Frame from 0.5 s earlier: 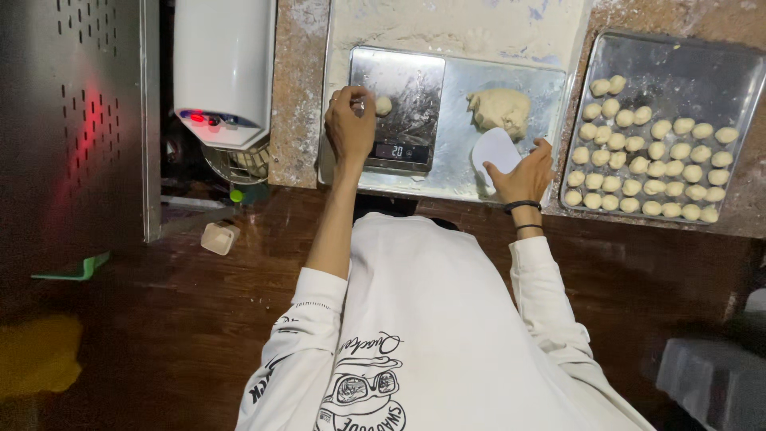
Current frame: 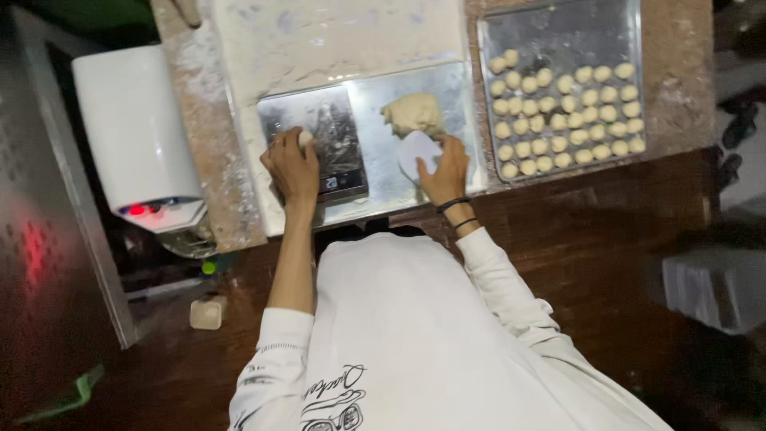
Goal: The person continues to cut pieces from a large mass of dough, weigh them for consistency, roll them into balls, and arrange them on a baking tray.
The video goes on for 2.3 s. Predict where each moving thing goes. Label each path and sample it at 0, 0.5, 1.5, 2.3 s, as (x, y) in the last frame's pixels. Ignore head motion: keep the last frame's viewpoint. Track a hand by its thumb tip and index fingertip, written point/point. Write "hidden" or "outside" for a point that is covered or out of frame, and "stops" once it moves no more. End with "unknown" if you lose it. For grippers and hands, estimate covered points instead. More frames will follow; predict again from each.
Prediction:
small dough ball: (305, 139) (518, 82) (541, 76) (541, 76)
white plastic dough scraper: (418, 154) (438, 144) (414, 143) (370, 116)
left hand: (320, 152)/(307, 139) (400, 162)/(385, 141) (344, 157)/(336, 150) (296, 188)/(297, 188)
right hand: (420, 168)/(438, 143) (504, 93)/(512, 78) (416, 173)/(439, 137) (397, 127)/(397, 112)

